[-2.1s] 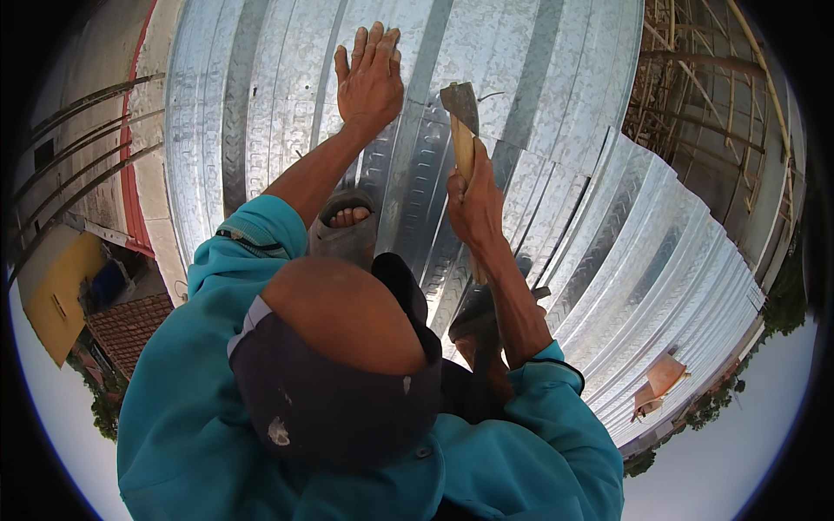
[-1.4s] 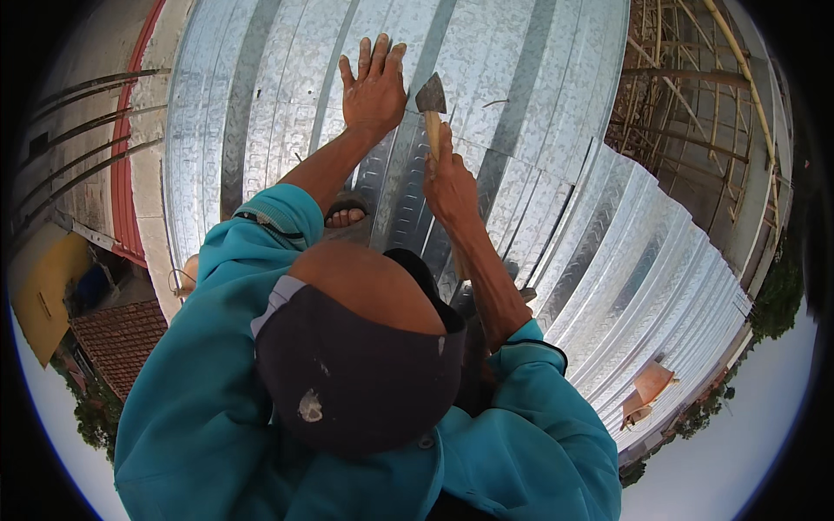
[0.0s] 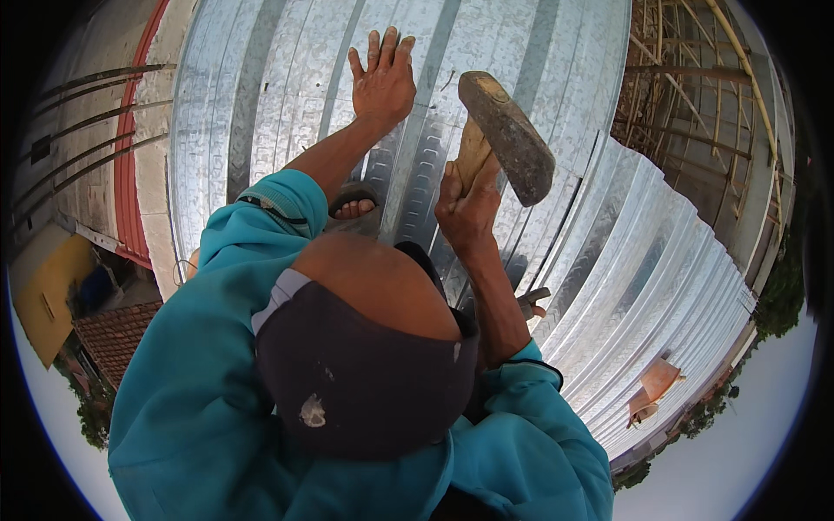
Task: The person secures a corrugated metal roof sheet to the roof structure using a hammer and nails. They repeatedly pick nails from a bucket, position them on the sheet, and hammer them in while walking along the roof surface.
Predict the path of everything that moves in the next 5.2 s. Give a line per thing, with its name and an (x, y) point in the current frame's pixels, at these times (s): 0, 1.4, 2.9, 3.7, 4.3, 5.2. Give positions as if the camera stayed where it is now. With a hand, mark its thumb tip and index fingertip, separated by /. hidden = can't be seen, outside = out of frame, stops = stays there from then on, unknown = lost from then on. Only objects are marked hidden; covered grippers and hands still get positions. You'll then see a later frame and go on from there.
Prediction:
wooden-handled hatchet hammer: (485, 146) (483, 146) (492, 151) (490, 143) (445, 147) (475, 125)
right hand: (441, 165)/(479, 129) (505, 135)/(500, 126) (450, 154)/(478, 146) (452, 154)/(475, 151) (432, 168)/(453, 172) (445, 144)/(466, 148)

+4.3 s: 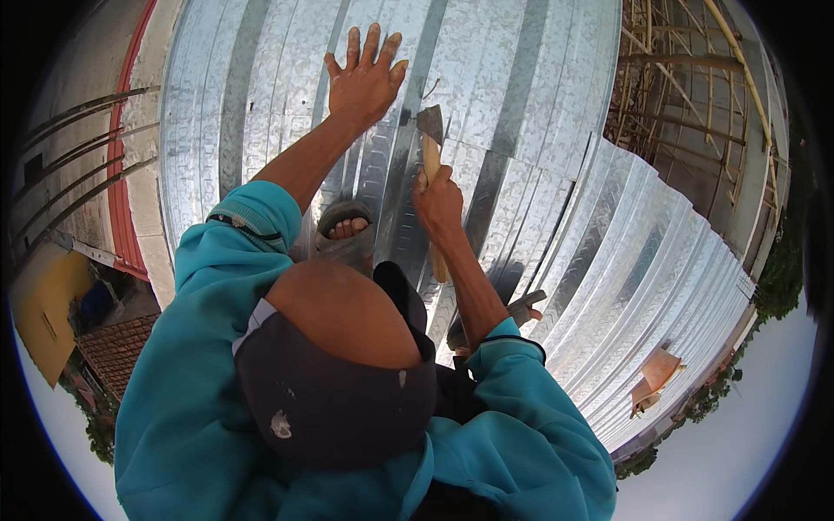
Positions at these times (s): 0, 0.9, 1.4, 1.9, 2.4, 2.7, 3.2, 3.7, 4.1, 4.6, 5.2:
wooden-handled hatchet hammer: (431, 159) (461, 137) (435, 160) (447, 124) (450, 160) (458, 154) (429, 152) (425, 148) (468, 126) (456, 139) (432, 157)
left hand: (402, 65)/(394, 34) (392, 66)/(386, 36) (400, 70)/(395, 41) (389, 65)/(383, 37) (393, 66)/(388, 36) (392, 65)/(387, 36) (392, 70)/(386, 42) (384, 63)/(371, 31) (344, 76)/(333, 51) (367, 75)/(331, 58) (366, 79)/(331, 63)
right hand: (420, 181)/(441, 183) (432, 159)/(453, 160) (422, 175)/(441, 179) (427, 140)/(447, 149) (421, 172)/(440, 178) (427, 165)/(447, 167) (416, 175)/(436, 179) (415, 164)/(434, 168) (443, 141)/(449, 155) (436, 153)/(448, 165) (424, 173)/(443, 175)

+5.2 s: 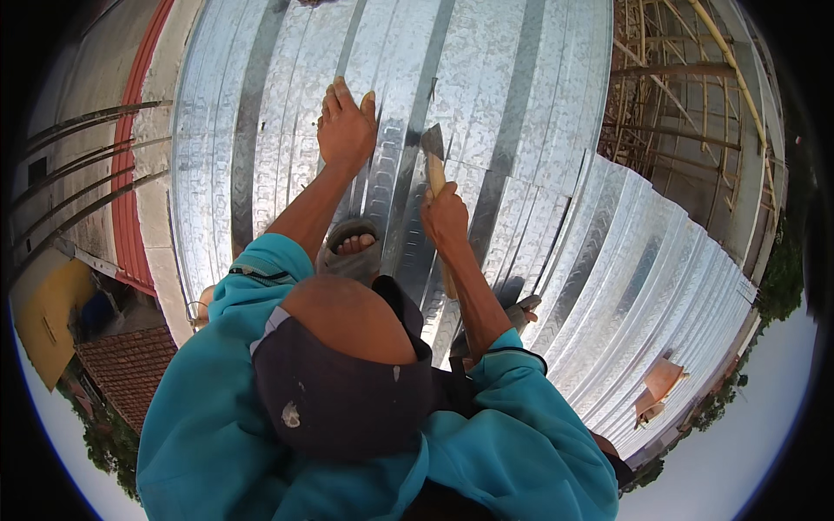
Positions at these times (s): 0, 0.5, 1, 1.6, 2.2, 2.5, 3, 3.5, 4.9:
wooden-handled hatchet hammer: (437, 175) (439, 162) (470, 113) (497, 138) (601, 248) (543, 234) (544, 226) (513, 283) (511, 277)
left hand: (374, 100)/(340, 83) (367, 94)/(333, 79) (401, 156)/(407, 133) (434, 188)/(450, 152) (453, 139)/(449, 116) (707, 132)/(678, 58) (731, 405)/(707, 415) (699, 405)/(696, 413) (694, 423)/(690, 413)
right hand: (429, 190)/(446, 192) (429, 178)/(446, 183) (452, 128)/(463, 138) (483, 147)/(481, 158) (594, 263)/(601, 266) (536, 251)/(543, 255) (534, 243)/(539, 248) (502, 297)/(508, 291) (500, 293)/(506, 293)

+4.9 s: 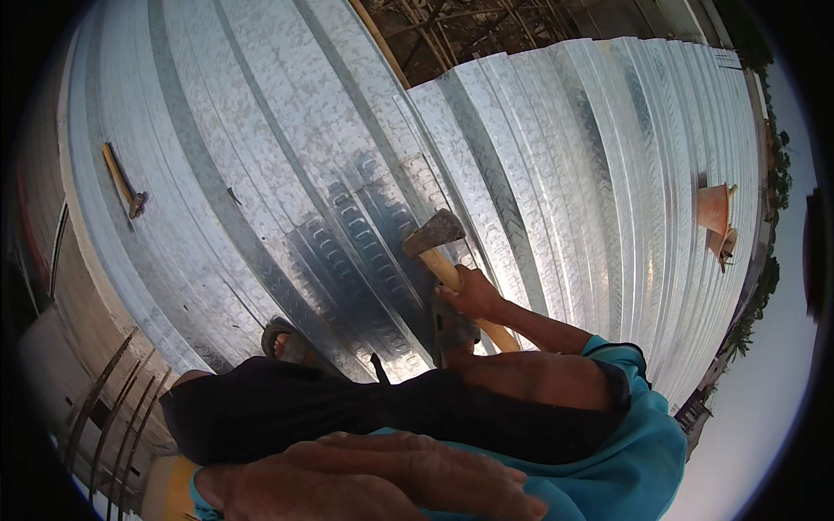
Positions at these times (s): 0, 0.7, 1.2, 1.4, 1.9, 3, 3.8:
wooden-handled hatchet hammer: (443, 267) (438, 265) (438, 264) (438, 264) (435, 267) (442, 207) (463, 171)
left hand: outside outside outside outside outside outside (437, 233)/(433, 233)
right hand: (438, 292)/(453, 283) (436, 291)/(452, 279) (436, 290)/(451, 279) (436, 290)/(451, 280) (435, 291)/(445, 280) (438, 229)/(456, 228) (464, 195)/(479, 198)

